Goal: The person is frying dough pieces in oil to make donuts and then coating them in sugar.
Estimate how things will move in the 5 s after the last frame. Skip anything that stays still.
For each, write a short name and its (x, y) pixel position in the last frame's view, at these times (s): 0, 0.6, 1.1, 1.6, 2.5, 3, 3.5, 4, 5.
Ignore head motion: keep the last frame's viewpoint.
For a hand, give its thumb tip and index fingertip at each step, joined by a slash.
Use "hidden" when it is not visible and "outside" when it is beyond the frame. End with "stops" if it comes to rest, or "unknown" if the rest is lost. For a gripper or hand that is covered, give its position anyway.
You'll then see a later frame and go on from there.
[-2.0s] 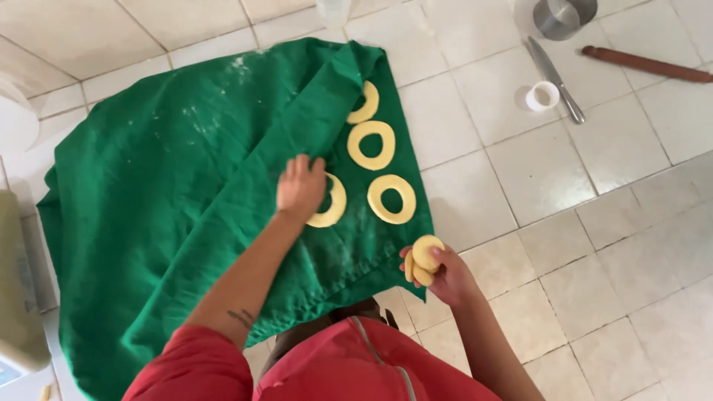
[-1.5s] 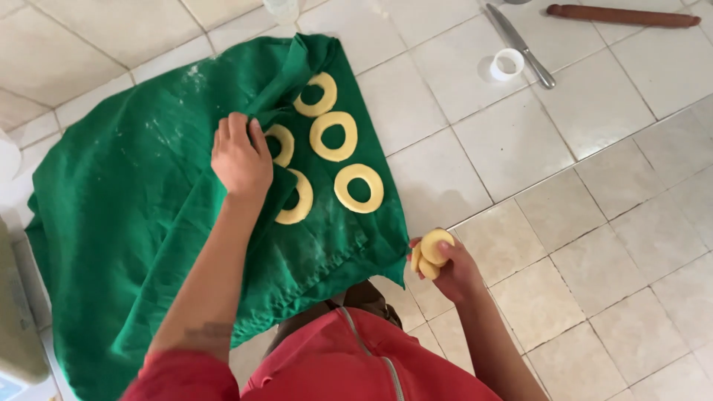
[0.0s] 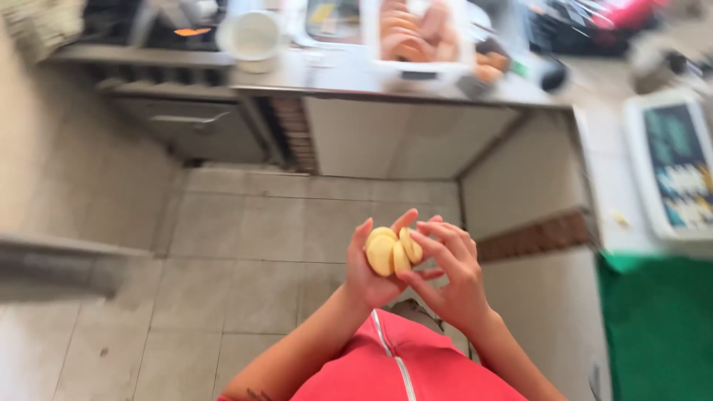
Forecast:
bunch of raw dough discs: (391, 251) (190, 161) (87, 25) outside outside outside outside outside outside
black-handled fork: hidden (315, 67) outside outside outside outside outside outside (312, 69)
left hand: (368, 218)/(414, 210) (159, 150)/(196, 124) (60, 17)/outside outside outside outside outside outside outside
right hand: (404, 264)/(417, 230) (309, 98)/(322, 91) outside outside outside outside outside outside (329, 106)/(330, 112)

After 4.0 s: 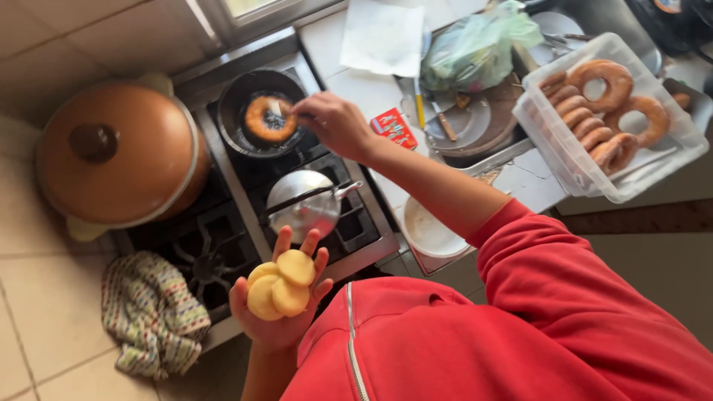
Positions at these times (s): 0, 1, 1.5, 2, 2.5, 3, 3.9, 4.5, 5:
bunch of raw dough discs: (280, 285) (445, 237) (464, 245) (418, 257) (425, 260) (429, 271) (424, 276) (431, 274) (432, 280)
black-handled fork: (285, 109) (511, 209) (628, 154) stops
fried ring donut: (271, 118) (329, 139) stops
white sugar bowl: (435, 226) (435, 226) (435, 226) (475, 214) (463, 201) (448, 216) (446, 217) (443, 214) (450, 215)
left hand: (235, 281)/(287, 227) (416, 218)/(450, 190) (429, 229)/(442, 221) (396, 242)/(415, 228) (400, 249)/(420, 229) (402, 264)/(419, 241) (397, 272)/(414, 247) (404, 272)/(423, 244) (404, 280)/(421, 249)
right hand: (301, 118)/(296, 109) (520, 230)/(516, 233) (488, 269)/(488, 219) (514, 213)/(518, 203) (506, 202)/(506, 190) (493, 208)/(491, 195) (484, 201)/(476, 189) (475, 199)/(467, 187) (478, 196)/(468, 184)

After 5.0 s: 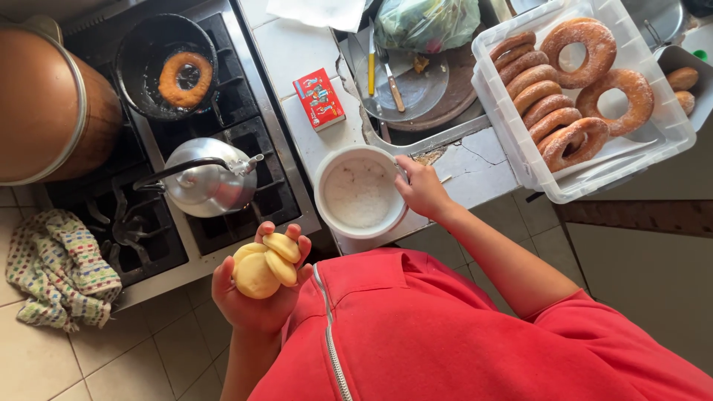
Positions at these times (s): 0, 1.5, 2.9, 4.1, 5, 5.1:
bunch of raw dough discs: (265, 265) (155, 325) (100, 329) (71, 313) (71, 294) (71, 293)
black-handled fork: (457, 169) (457, 169) (171, 71) (218, 25) outside outside
fried ring donut: (185, 79) (185, 79) (192, 84) (173, 26) outside outside
white sugar bowl: (361, 192) (360, 236) stops
left hand: (224, 261)/(267, 229) (105, 331)/(148, 269) (40, 324)/(119, 266) (18, 303)/(94, 256) (14, 288)/(102, 238) (12, 286)/(100, 238)
right hand: (397, 176)/(391, 160) (457, 220)/(478, 210) (240, 29)/(247, 31) (306, 1)/outside outside outside

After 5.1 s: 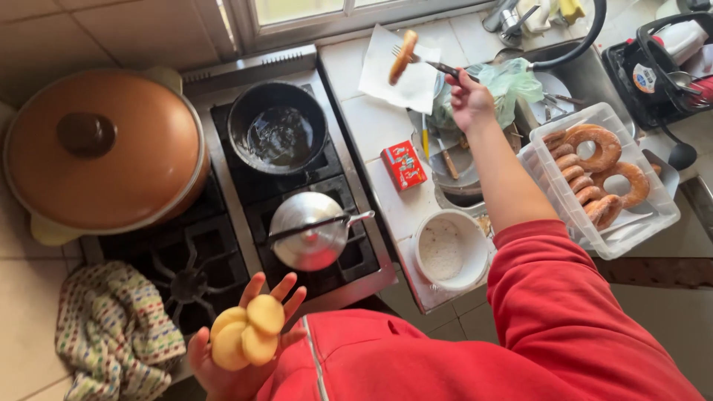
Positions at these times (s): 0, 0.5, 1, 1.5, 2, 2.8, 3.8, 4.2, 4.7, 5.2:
bunch of raw dough discs: (246, 332) (248, 328) (263, 299) (295, 272) (319, 276) (263, 286) (258, 269) (244, 263) (252, 261) (258, 260)
black-handled fork: (437, 66) (437, 71) (480, 111) (483, 194) (554, 295) stops
fried ring donut: (402, 57) (414, 68) (369, 60) stops
small dough disc: hidden hidden hidden hidden hidden (281, 195) (237, 136) stops
small dough disc: hidden hidden hidden hidden hidden hidden (301, 231) (270, 147) (279, 153) (279, 153)
left hand: (197, 331)/(262, 274) (195, 328)/(261, 272) (218, 301)/(274, 250) (253, 265)/(305, 228) (300, 264)/(324, 239) (243, 285)/(253, 255) (232, 264)/(256, 217) (222, 252)/(240, 240) (226, 251)/(256, 210) (235, 249)/(252, 211)
right hand: (464, 70)/(459, 68) (464, 70)/(462, 72) (492, 136)/(493, 130) (489, 207)/(496, 204) (331, 294)/(323, 260) (303, 178)/(304, 168) (280, 238)/(281, 234) (256, 143)/(258, 140) (273, 257)/(247, 238) (287, 269)/(267, 243)

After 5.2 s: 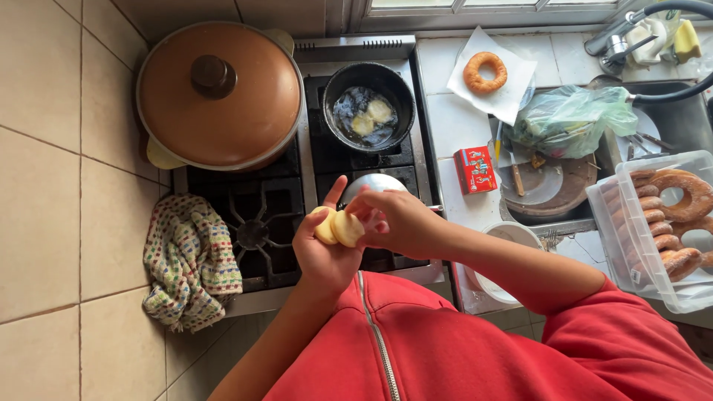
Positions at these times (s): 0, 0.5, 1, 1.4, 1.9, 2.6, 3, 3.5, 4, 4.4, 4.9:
black-handled fork: (550, 239) (550, 239) (550, 239) (550, 239) (550, 239) (550, 239) (550, 239) (550, 239) (550, 239) (550, 239) (706, 197)
small dough disc: (348, 228) (366, 89) (364, 81) stops
small dough disc: hidden (306, 216) (320, 189) (372, 107) (388, 157) stops
left hand: (321, 210)/(343, 180) (325, 208)/(317, 212) (316, 191)/(314, 182) (382, 107)/(375, 101) (380, 106)/(358, 112) outside/(286, 303) outside/(293, 319) outside/(359, 336) (517, 393)/(512, 277) (527, 283)/(519, 247) (510, 232)/(509, 229)
right hand: (359, 245)/(349, 214) (369, 91)/(365, 78) (407, 14)/(411, 1) (496, 157)/(500, 152) (591, 241)/(559, 231) (310, 318)/(300, 255) (350, 387)/(291, 309) (389, 371)/(349, 303) (525, 323)/(517, 256) (544, 271)/(550, 259) (615, 200)/(609, 202)

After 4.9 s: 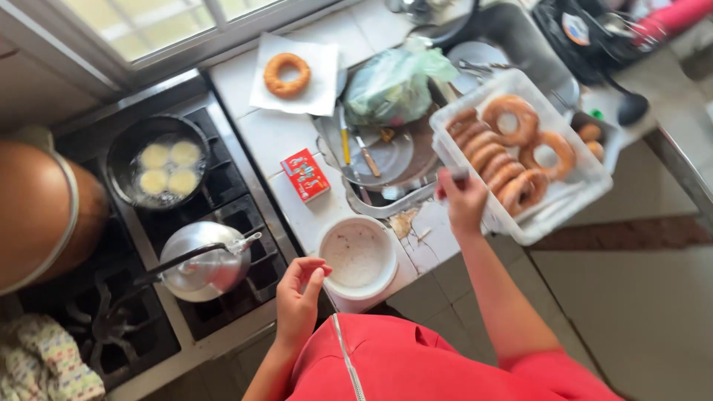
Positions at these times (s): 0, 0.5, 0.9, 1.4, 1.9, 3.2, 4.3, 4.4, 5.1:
black-handled fork: (448, 180) (314, 3) (310, 11) (412, 188) (401, 297) hidden (511, 341) stops
fried ring donut: (286, 75) (285, 14) (262, 3) (361, 194) (353, 296) (403, 318) (409, 298) stops
white sugar bowl: (358, 257) (358, 257) (358, 257) (358, 257) (358, 257) (402, 295) (391, 273) (398, 254) (389, 261)
left hand: (320, 270)/(323, 265) (280, 274)/(279, 265) (275, 278)/(273, 270) (308, 306)/(306, 299) (319, 321)/(309, 309) (366, 317)/(358, 310) (357, 365)/(343, 300) (359, 373)/(348, 306) (405, 380)/(359, 315)
right hand: (443, 175)/(441, 178) outside/(324, 5) (340, 16)/(332, 17) (441, 180)/(431, 180) (430, 291)/(424, 288) (443, 331)/(433, 278) (441, 312)/(432, 286) (445, 306)/(436, 280) (438, 311)/(425, 288)

